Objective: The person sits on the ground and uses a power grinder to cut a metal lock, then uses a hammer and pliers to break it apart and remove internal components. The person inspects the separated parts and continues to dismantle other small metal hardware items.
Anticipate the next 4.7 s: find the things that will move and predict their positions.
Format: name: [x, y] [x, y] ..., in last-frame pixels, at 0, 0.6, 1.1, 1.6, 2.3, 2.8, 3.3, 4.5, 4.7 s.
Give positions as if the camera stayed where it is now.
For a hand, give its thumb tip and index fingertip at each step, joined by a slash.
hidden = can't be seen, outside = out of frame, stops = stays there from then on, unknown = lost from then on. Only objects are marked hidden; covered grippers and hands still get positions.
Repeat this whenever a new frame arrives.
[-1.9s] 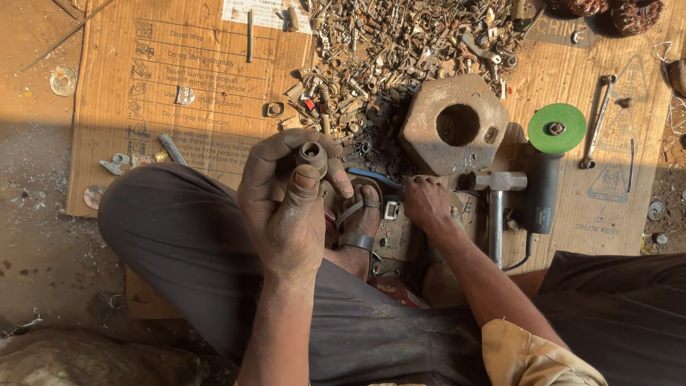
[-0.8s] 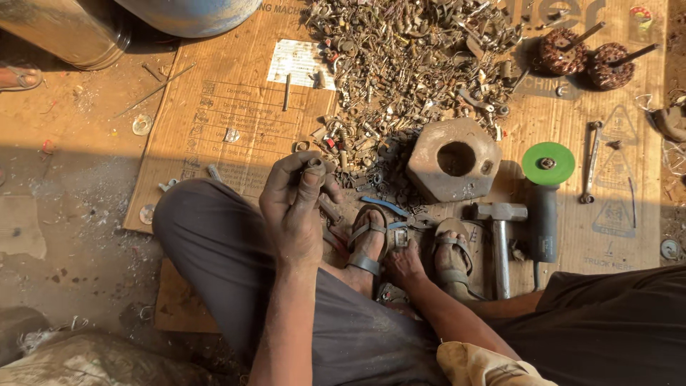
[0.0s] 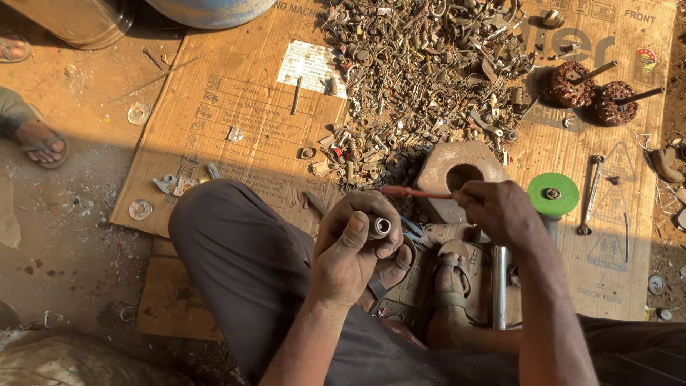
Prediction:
cylindrical brass fitting body: [378, 227] [420, 222] [405, 216] [374, 202] [403, 210] [414, 217] [412, 215] [443, 219] [456, 221]
red-handled screwdriver: [418, 194] [503, 221] [407, 287] [497, 256] [490, 251] [458, 242] [454, 232] [489, 238] [495, 236]
left hand: [352, 218]/[381, 214] [397, 192]/[426, 215] [384, 190]/[405, 206] [347, 171]/[381, 193] [388, 176]/[407, 204] [400, 183]/[417, 210] [398, 182]/[417, 211] [423, 196]/[453, 205] [444, 232]/[460, 202]
right hand: [462, 200]/[463, 212] [605, 203]/[581, 215] [406, 295]/[407, 268] [480, 271]/[488, 230] [611, 298]/[596, 302] [558, 290]/[576, 311] [515, 278]/[537, 300] [448, 233]/[451, 207] [473, 223]/[464, 212]

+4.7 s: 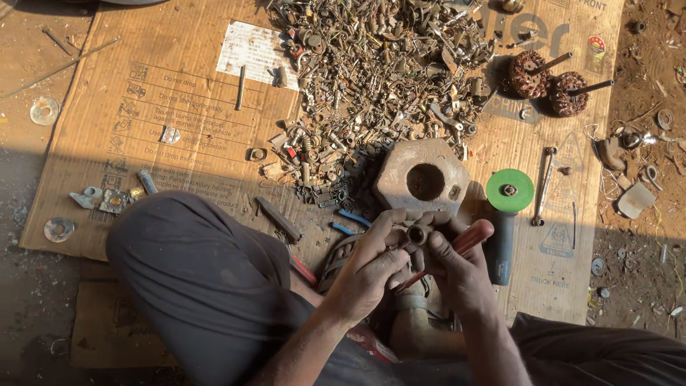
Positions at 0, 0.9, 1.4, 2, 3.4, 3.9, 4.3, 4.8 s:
cylindrical brass fitting body: [415, 236] [452, 235] [446, 238] hidden hidden hidden hidden hidden
red-handled screwdriver: [454, 249] [471, 249] [465, 247] hidden [460, 269] stops
small metal valve core: hidden [382, 232] [385, 238] hidden [422, 258] [422, 254] [420, 258] [417, 262]
left hand: [402, 252]/[419, 217] [387, 240]/[387, 225] [393, 246]/[385, 225] [412, 224]/[416, 218] [418, 265]/[415, 250] [417, 258]/[418, 247] stops
right hand: [433, 236]/[423, 222] [469, 247]/[446, 226] [462, 243]/[439, 224] [397, 229]/[404, 232] [421, 272]/[420, 251] [426, 268]/[425, 249] [431, 263]/[420, 254] [427, 265]/[417, 257]

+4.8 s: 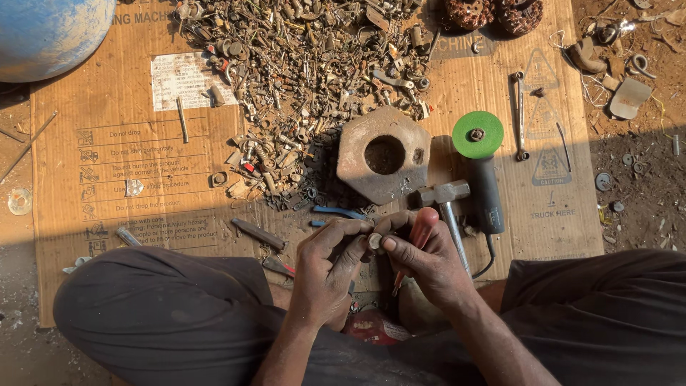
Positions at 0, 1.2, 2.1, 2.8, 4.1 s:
red-handled screwdriver: [418, 236] hidden [413, 214] stops
small metal valve core: [375, 241] [369, 227] [434, 174] [419, 161] [427, 158]
left hand: [369, 240]/[370, 227] [354, 237]/[354, 227] [383, 245]/[381, 235] [381, 248]/[378, 240] [373, 243]/[374, 239]
right hand: [386, 241]/[378, 236] [378, 220]/[377, 201] [428, 176]/[436, 170] [421, 168]/[424, 154] [425, 161]/[431, 163]

